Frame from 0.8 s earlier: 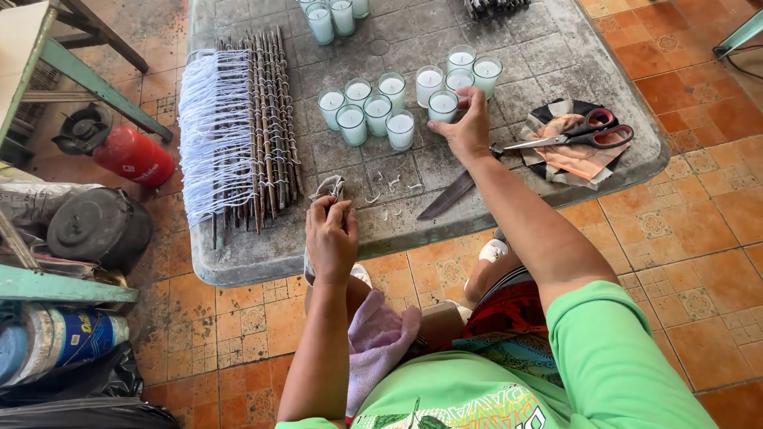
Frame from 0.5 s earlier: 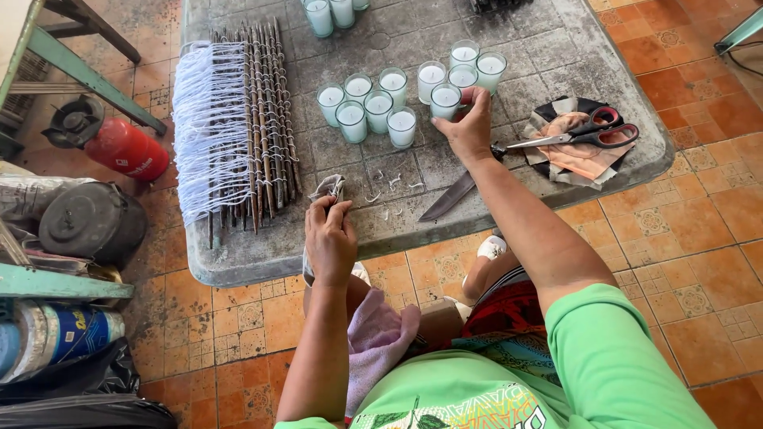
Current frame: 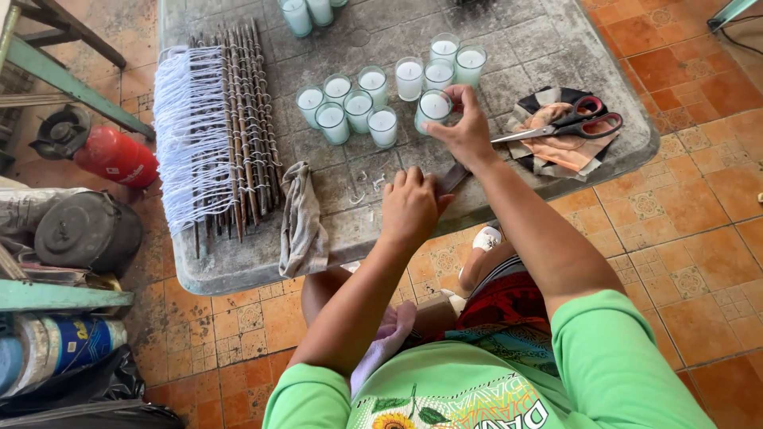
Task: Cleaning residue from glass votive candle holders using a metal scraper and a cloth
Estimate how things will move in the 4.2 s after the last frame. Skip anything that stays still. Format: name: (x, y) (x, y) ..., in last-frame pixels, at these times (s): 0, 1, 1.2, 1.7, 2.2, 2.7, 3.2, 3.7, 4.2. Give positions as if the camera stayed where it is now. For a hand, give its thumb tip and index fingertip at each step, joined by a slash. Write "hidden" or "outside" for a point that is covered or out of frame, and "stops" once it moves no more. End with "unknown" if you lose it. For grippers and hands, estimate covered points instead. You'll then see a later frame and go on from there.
glass votive candle: (434, 111) (287, 242) (281, 248) (278, 255) (277, 256) (285, 242) stops
metal scraper blade: (453, 179) (225, 302) (205, 319) (235, 305) (227, 282) (242, 346) (244, 297) (266, 272) (263, 235)
left hand: (451, 200)/(429, 186) (243, 281)/(231, 282) (216, 292)/(224, 286) (240, 275)/(243, 270) (239, 272)/(246, 271) (259, 311)/(275, 307) (253, 260)/(253, 257) (260, 252)/(265, 252) (260, 245)/(256, 248)
right hand: (424, 126)/(447, 97) (296, 263)/(268, 237) (297, 265)/(265, 245) (297, 263)/(261, 248) (298, 263)/(261, 247) (297, 261)/(267, 238) (299, 258)/(266, 231) (295, 259)/(265, 232) (295, 261)/(273, 237)

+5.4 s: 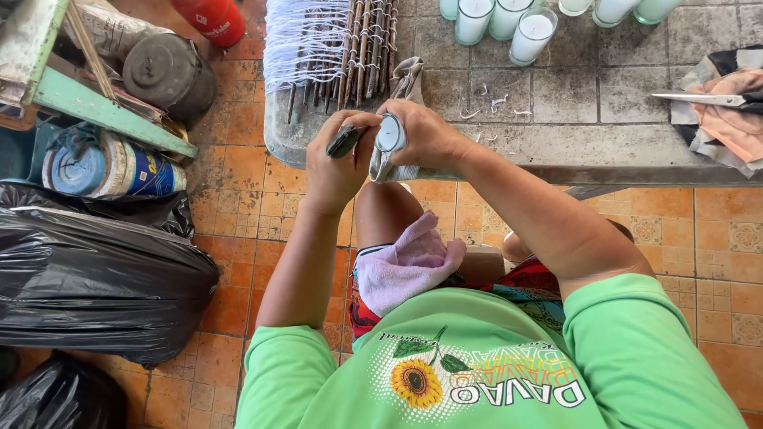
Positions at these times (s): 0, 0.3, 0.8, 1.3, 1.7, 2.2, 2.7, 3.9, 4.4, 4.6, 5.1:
glass votive candle: (390, 133) (391, 134) (390, 134) (397, 149) (392, 161) (390, 162) (387, 164) (602, 15) (541, 112) (521, 145) (518, 155)
metal scraper blade: (347, 141) (356, 127) (361, 106) (314, 183) (309, 210) (317, 165) (316, 161) (369, 124) (349, 161) (403, 179) (407, 187)
left hand: (374, 124)/(379, 121) (377, 118)/(384, 117) (376, 119)/(381, 112) (350, 164)/(359, 170) (343, 193)/(348, 191) (345, 157)/(339, 150) (342, 155)/(332, 148) (387, 137)/(393, 130) (378, 151)/(401, 132) (478, 167)/(479, 147) (480, 170)/(484, 155)
right hand: (397, 157)/(378, 124) (397, 156)/(381, 123) (395, 155)/(381, 123) (395, 167)/(380, 135) (387, 171)/(376, 143) (385, 169)/(377, 144) (385, 171)/(376, 145) (571, 28)/(636, 0) (519, 143)/(551, 87) (505, 175)/(524, 116) (502, 186)/(515, 124)

